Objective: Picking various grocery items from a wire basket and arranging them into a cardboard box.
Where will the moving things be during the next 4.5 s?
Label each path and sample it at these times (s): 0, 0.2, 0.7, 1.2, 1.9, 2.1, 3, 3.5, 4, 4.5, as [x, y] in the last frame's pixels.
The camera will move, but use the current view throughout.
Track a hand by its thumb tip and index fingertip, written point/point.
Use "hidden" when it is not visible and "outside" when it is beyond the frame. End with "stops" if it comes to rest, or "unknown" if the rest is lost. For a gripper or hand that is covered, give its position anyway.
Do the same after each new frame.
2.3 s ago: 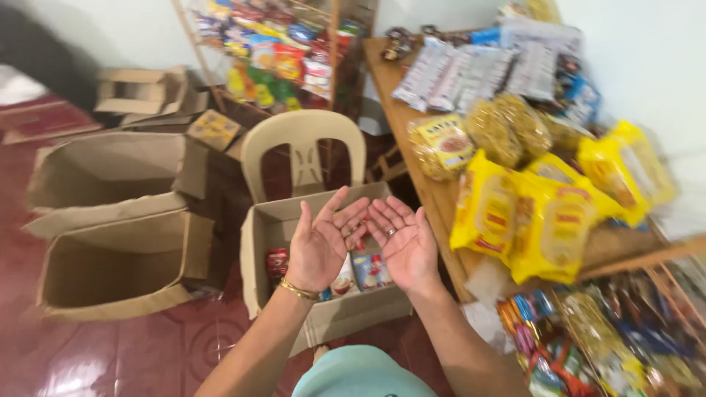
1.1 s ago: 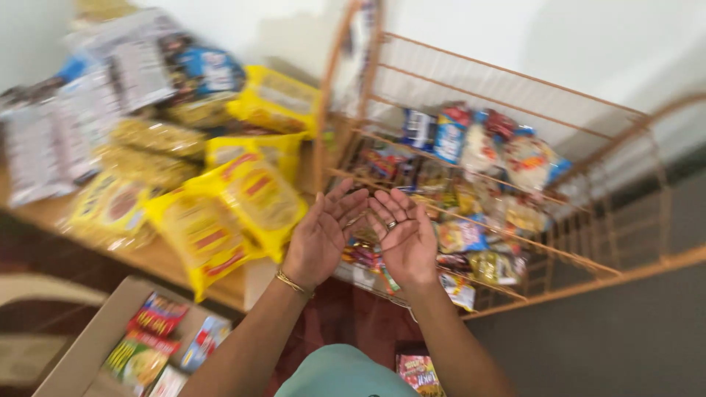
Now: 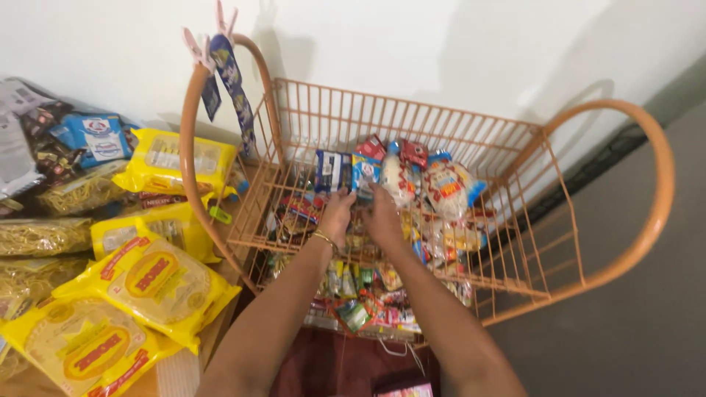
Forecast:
light blue Bear Brand milk sachet: [366, 174] [366, 174] [347, 201] [340, 257] [201, 334] [152, 366] outside outside outside outside
left hand: [352, 194]/[347, 188] [349, 195]/[347, 190] [348, 197]/[349, 194] [317, 240]/[330, 249] [100, 365]/[148, 347] outside/[86, 396] outside outside outside outside
right hand: [362, 210]/[371, 183] [355, 202]/[365, 173] [357, 224]/[355, 208] [361, 237]/[352, 251] [182, 317]/[173, 329] [120, 353]/[109, 362] outside outside outside outside

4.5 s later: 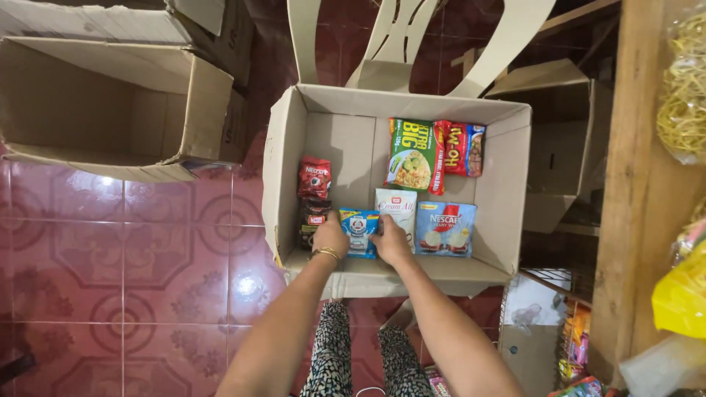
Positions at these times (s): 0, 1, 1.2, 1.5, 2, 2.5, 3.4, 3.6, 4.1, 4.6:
light blue Bear Brand milk sachet: [359, 233] [354, 240] [355, 236] [360, 235] [379, 267] stops
left hand: [341, 234]/[335, 220] [344, 241]/[343, 232] [339, 237]/[340, 221] [349, 243]/[346, 227] [331, 229]/[398, 228] unknown
right hand: [370, 236]/[380, 220] [371, 251]/[363, 232] [368, 253]/[365, 229] [371, 250]/[374, 228] [496, 257]/[440, 243] outside unknown

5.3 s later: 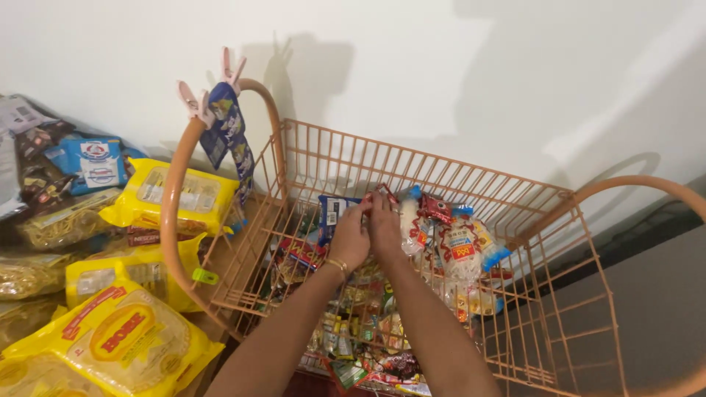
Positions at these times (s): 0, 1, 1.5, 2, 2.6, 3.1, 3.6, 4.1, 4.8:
red Great Taste Premium coffee sachet: [382, 197] [358, 277] [346, 317] [343, 322] [205, 376] outside outside outside outside
left hand: [362, 227]/[368, 206] [327, 282]/[333, 284] [317, 320]/[328, 318] [320, 379]/[319, 349] outside outside outside outside outside
right hand: [366, 224]/[374, 190] [375, 274]/[353, 275] [355, 306]/[346, 324] [351, 308]/[337, 313] [174, 394]/[161, 387] outside outside outside outside

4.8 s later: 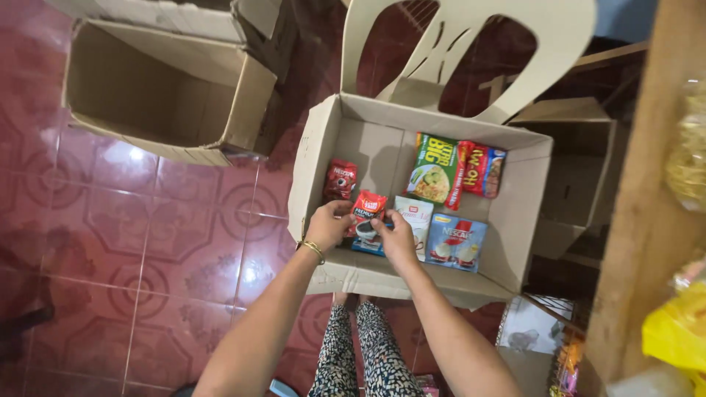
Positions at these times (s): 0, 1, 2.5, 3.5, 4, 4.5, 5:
red Great Taste Premium coffee sachet: [367, 216] [374, 197] hidden [457, 323] stops
left hand: [353, 217]/[349, 205] [342, 219]/[348, 189] [349, 196]/[432, 159] outside unknown
right hand: [373, 220]/[377, 216] [380, 202]/[384, 200] [606, 215]/[512, 180] outside unknown

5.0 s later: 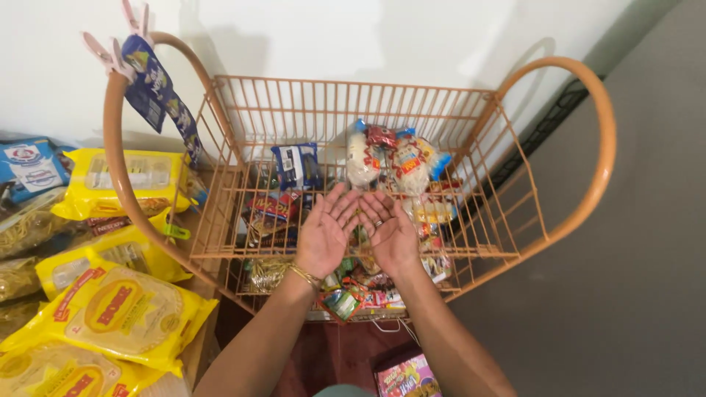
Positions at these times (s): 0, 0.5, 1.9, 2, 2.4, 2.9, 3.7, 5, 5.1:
red Nescafe Classic coffee sachet: [381, 137] [381, 137] [322, 211] [316, 219] [306, 231] [238, 243] outside outside outside
left hand: [318, 196]/[344, 185] [363, 159]/[367, 150] [300, 209]/[304, 189] [288, 223]/[293, 204] [235, 230]/[265, 231] [166, 272]/[186, 260] outside outside outside
right hand: [400, 201]/[378, 194] [397, 151]/[398, 140] [336, 238]/[329, 234] [330, 230]/[323, 217] [291, 220]/[286, 234] [193, 242]/[183, 251] outside outside outside

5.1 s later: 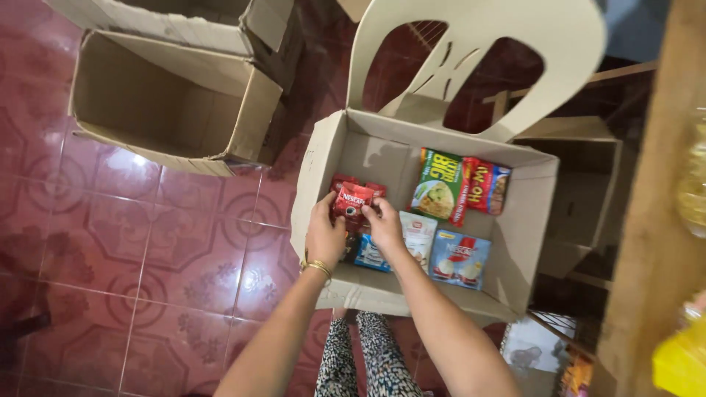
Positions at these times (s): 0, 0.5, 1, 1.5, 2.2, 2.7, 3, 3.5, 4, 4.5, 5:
left hand: [340, 217]/[331, 192] [343, 228]/[344, 203] [341, 234]/[344, 205] [346, 211]/[342, 192] [388, 282]/[444, 240] outside outside unknown
right hand: [363, 207]/[364, 204] [355, 202]/[359, 198] [353, 202]/[359, 199] [372, 194]/[365, 196] [575, 276]/[498, 256] outside outside unknown

